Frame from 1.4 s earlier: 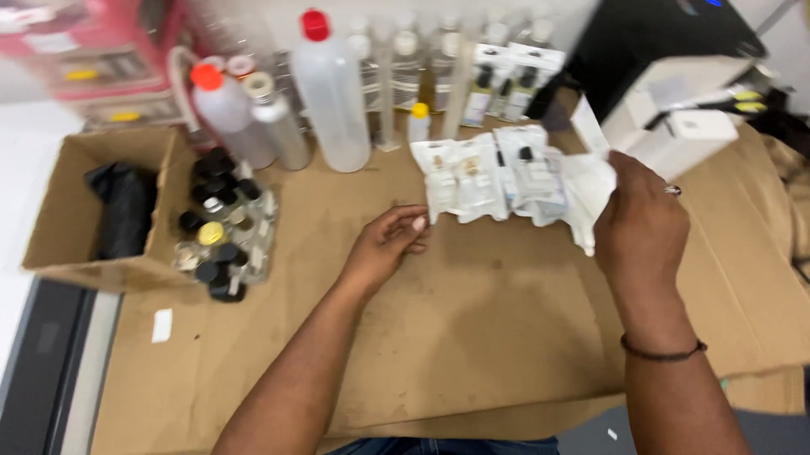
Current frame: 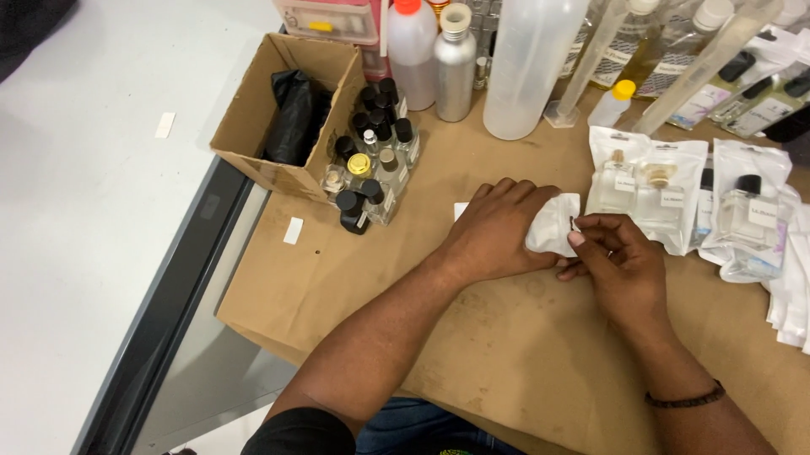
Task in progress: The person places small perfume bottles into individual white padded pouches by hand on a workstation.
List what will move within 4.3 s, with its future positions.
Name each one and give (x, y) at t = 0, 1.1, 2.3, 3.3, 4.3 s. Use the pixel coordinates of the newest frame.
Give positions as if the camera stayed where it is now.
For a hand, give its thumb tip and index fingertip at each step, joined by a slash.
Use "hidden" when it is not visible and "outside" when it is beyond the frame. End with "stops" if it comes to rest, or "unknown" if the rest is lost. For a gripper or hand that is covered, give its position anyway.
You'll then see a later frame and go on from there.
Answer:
small glass perfume bottle: hidden hidden (613, 242) (627, 249) (608, 268)
black perfume bottle cap: hidden hidden (592, 217) (512, 185) (501, 185)
left hand: (558, 262)/(560, 195) (555, 243)/(542, 197) (552, 198)/(550, 180) (517, 160)/(526, 150) (439, 145)/(508, 131)
right hand: (572, 235)/(579, 226) (519, 198)/(524, 169) (582, 247)/(613, 207) (628, 245)/(603, 214) (620, 235)/(580, 243)

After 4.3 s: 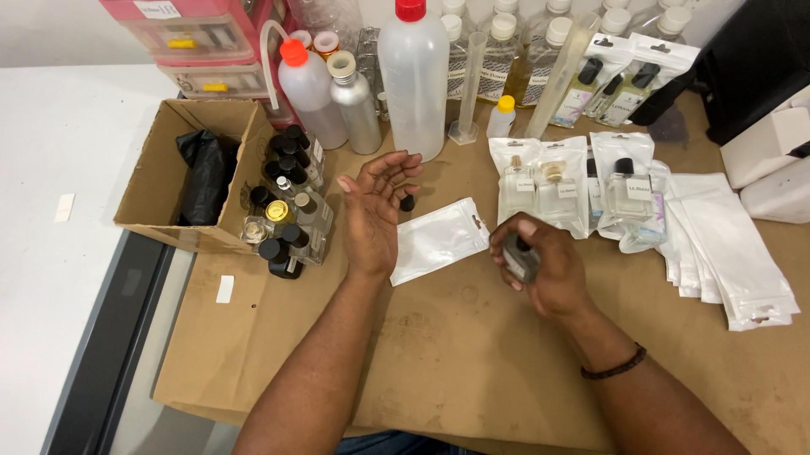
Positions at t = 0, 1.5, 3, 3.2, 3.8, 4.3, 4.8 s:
white padded pouch: (439, 240) (439, 240) (439, 240) (439, 240) (463, 232) (463, 232) (456, 239)
small glass perfume bottle: (519, 258) (428, 215) (487, 253) (493, 252) (564, 214) (517, 217) (504, 225)
black perfume bottle cap: (406, 202) hidden (474, 227) (481, 225) (574, 183) (542, 189) (530, 202)
left hand: (339, 177)/(404, 153) (426, 191)/(442, 175) (478, 222)/(464, 198) (483, 228)/(472, 201) (491, 261)/(458, 201) (491, 256)/(480, 196) (492, 264)/(482, 203)
right hand: (521, 227)/(493, 240) (568, 256)/(616, 180) (464, 253)/(474, 200) (468, 250)/(482, 202) (558, 199)/(578, 168) (516, 220)/(550, 176) (514, 221)/(539, 185)

